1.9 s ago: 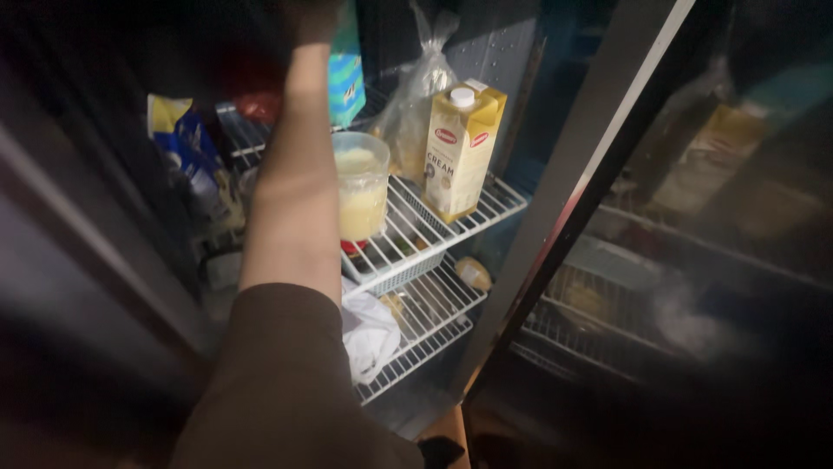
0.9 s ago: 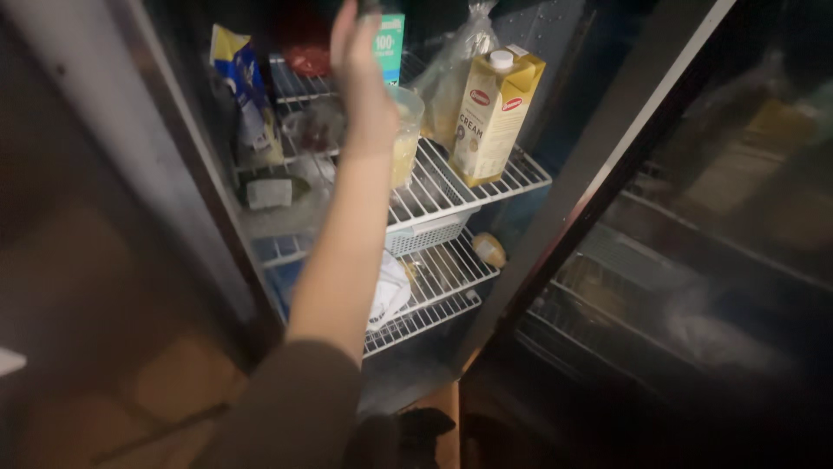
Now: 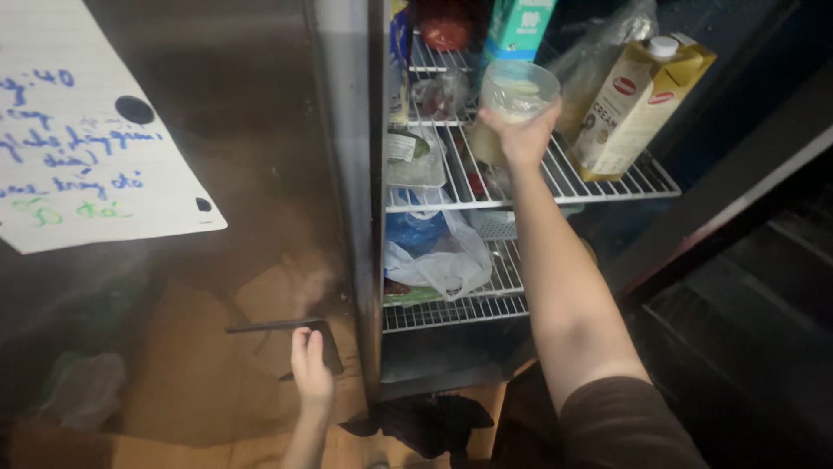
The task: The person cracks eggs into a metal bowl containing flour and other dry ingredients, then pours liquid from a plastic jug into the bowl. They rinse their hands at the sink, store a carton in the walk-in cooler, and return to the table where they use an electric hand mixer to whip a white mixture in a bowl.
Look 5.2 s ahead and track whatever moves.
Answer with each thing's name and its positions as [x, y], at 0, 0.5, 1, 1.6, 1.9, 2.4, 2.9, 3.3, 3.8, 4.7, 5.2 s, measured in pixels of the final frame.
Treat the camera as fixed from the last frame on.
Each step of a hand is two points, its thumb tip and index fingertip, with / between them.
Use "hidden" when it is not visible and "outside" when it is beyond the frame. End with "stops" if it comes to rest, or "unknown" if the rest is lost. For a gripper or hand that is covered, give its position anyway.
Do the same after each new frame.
clear plastic jug of pale yellow liquid: [515, 107] [500, 109] [508, 171] [380, 381] [279, 378] [247, 250] [212, 235] stops
steel fridge door with handwritten note: [176, 241] [119, 462] outside outside outside outside outside outside outside outside outside
plain steel fridge door: [742, 352] [742, 352] [742, 352] [742, 352] [742, 352] [742, 352] [742, 352] [742, 352] [742, 352] [742, 352] outside
left hand: [312, 330]/[316, 324] [315, 435]/[306, 401] [349, 447]/[315, 393] [346, 442]/[343, 381] [275, 430]/[253, 394] [256, 288]/[223, 279] [277, 466]/[271, 457] outside outside outside outside
right hand: [481, 113]/[554, 86] [472, 118]/[540, 87] [492, 206]/[534, 157] [397, 451]/[388, 335] [308, 435]/[297, 343] [252, 280]/[275, 233] [246, 282]/[258, 241] [360, 392]/[354, 383] [391, 426]/[387, 415] [495, 451]/[497, 436] outside

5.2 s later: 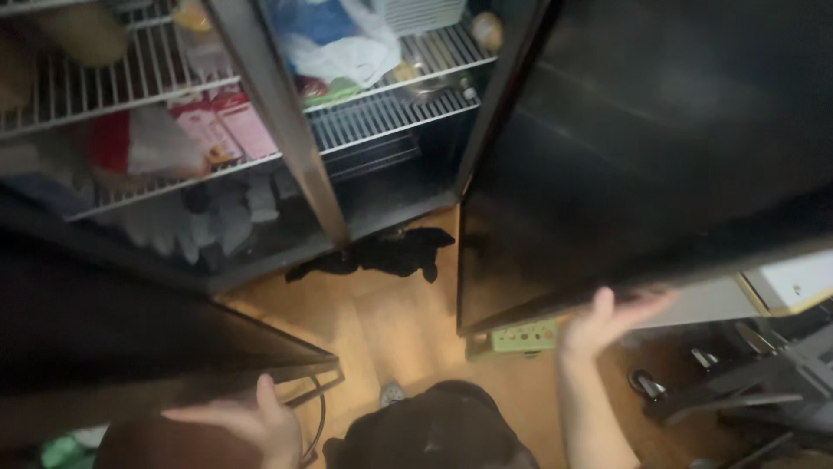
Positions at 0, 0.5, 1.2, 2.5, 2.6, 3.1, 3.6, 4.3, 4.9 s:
steel fridge door with handwritten note: [117, 332] [370, 285] hidden hidden hidden hidden hidden hidden hidden
plain steel fridge door: [651, 163] [491, 154] hidden hidden hidden hidden hidden hidden hidden
left hand: [268, 377]/[177, 404] [413, 304]/[381, 272] outside outside outside outside outside outside outside
right hand: [600, 289]/[672, 281] [554, 390]/[550, 363] outside outside outside outside outside outside outside

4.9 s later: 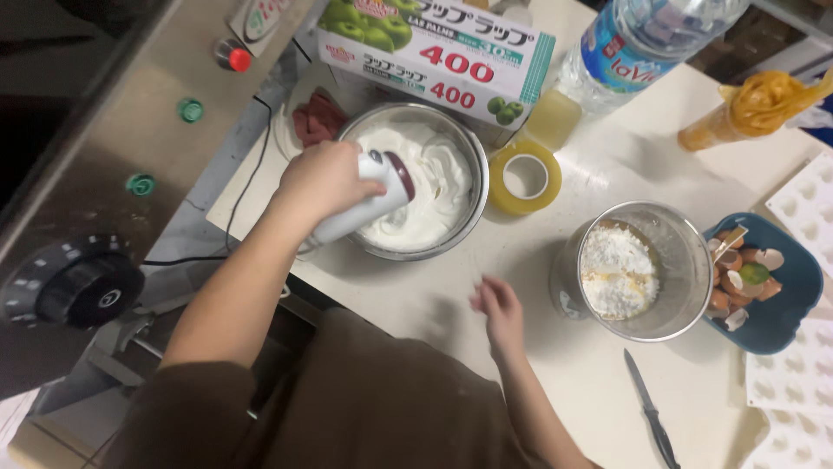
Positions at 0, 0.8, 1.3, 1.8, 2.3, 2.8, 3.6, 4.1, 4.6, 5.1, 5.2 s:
white and maroon electric hand mixer: [364, 193] [407, 239] [433, 184] [403, 238] [402, 199] [429, 231] [410, 248] [426, 255] [408, 251] [448, 218] [434, 222]
steel bowl of whipped white mixture: [411, 180] [426, 220] [438, 221] [441, 230] [446, 227] [442, 225] [427, 232] [439, 236] stops
left hand: [381, 186]/[356, 162] [411, 229]/[393, 200] [440, 208]/[420, 178] [412, 242]/[404, 212] [414, 224]/[396, 196] [432, 234]/[416, 208] [396, 246]/[412, 211] [427, 266]/[423, 229] [409, 226]/[418, 218] [455, 193]/[462, 188] [450, 198]/[457, 191]
right hand: [487, 284]/[482, 275] [507, 274]/[475, 263] [511, 268]/[475, 258] [522, 271]/[482, 262] [524, 274]/[485, 264] [479, 285]/[451, 275] [503, 285]/[464, 276] [502, 300]/[460, 290] [505, 293]/[468, 280] stops

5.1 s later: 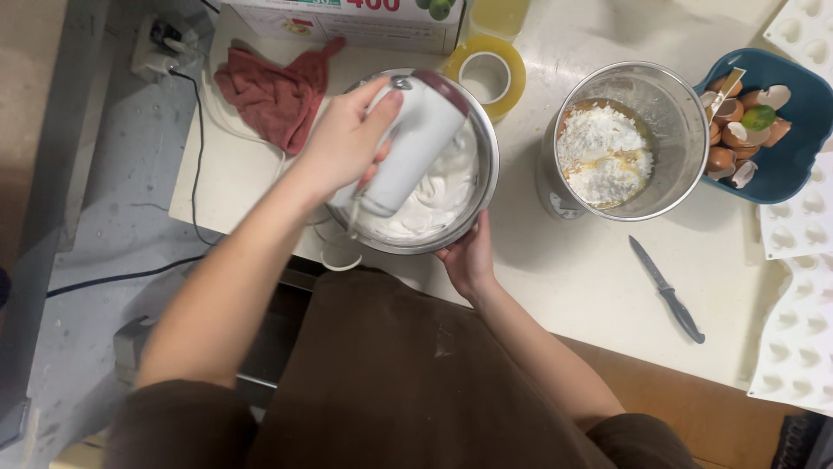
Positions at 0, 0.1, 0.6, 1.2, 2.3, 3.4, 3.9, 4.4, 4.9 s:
white and maroon electric hand mixer: [407, 141] [393, 149] [425, 116] [424, 112] [374, 136] [388, 269] [391, 243] [404, 208] [413, 188]
steel bowl of whipped white mixture: [407, 162] [408, 162] [409, 160] [412, 160] [412, 159] [421, 194] [415, 180] [404, 189] [403, 185]
left hand: [395, 101]/[406, 98] [391, 109]/[401, 102] [440, 64]/[446, 76] [442, 65]/[446, 71] [391, 106]/[388, 80] [383, 237]/[390, 219] [393, 208]/[392, 185] [391, 179]/[385, 167] [410, 166]/[395, 145]
right hand: [486, 210]/[450, 206] [486, 211]/[450, 206] [484, 207]/[447, 203] [484, 208]/[445, 203] [493, 201]/[458, 203] [517, 223]/[475, 221] [511, 209]/[480, 219] [499, 216]/[467, 223] [503, 208]/[463, 218]

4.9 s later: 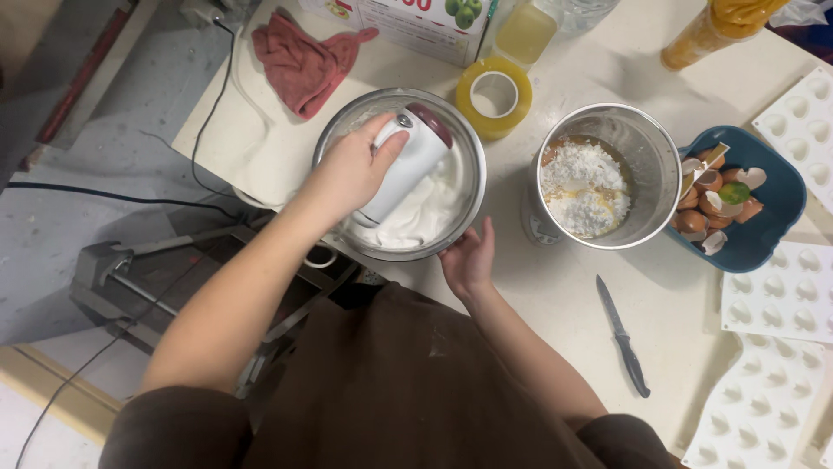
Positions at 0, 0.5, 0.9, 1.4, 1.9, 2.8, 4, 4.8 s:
white and maroon electric hand mixer: [401, 159] [383, 144] [352, 194] [379, 207] [364, 223] [388, 184] [389, 170] [378, 141]
steel bowl of whipped white mixture: [398, 173] [398, 172] [399, 179] [385, 191] [391, 185] [394, 182] [412, 150] [403, 140]
left hand: [402, 134]/[395, 115] [397, 109]/[397, 90] [377, 154]/[376, 146] [384, 171]/[387, 167] [383, 196]/[381, 187] [380, 165]/[373, 159] [384, 153]/[367, 177] [376, 104]/[368, 136]
right hand: [488, 218]/[448, 220] [482, 217]/[444, 217] [482, 222]/[446, 224] [482, 223]/[445, 229] [490, 220]/[451, 223] [488, 218]/[449, 220] [497, 203]/[449, 200] [455, 202]/[414, 205]

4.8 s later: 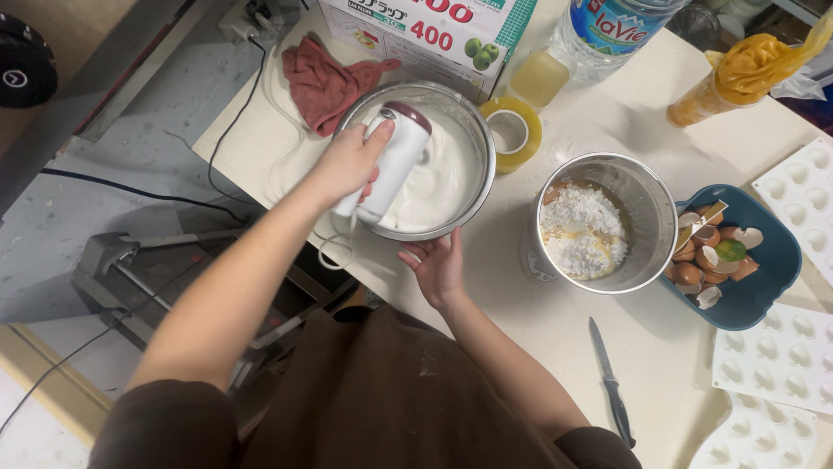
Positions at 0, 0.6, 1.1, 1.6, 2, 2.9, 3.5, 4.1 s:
white and maroon electric hand mixer: [389, 159] [407, 152] [381, 198] [340, 217] [356, 237] [372, 217] [365, 225] [396, 202]
steel bowl of whipped white mixture: [414, 160] [412, 169] [391, 191] [396, 189] [395, 191] [409, 195] [406, 202] [403, 205]
left hand: [392, 124]/[381, 153] [408, 110]/[394, 140] [391, 146]/[381, 183] [359, 189]/[339, 212] [370, 209]/[349, 236] [401, 182]/[374, 199] [377, 188]/[359, 212] [417, 179]/[399, 194]
right hand: [458, 226]/[417, 224] [458, 229]/[419, 227] [470, 237]/[433, 233] [478, 236]/[440, 236] [475, 238]/[435, 235] [483, 246]/[450, 245] stops

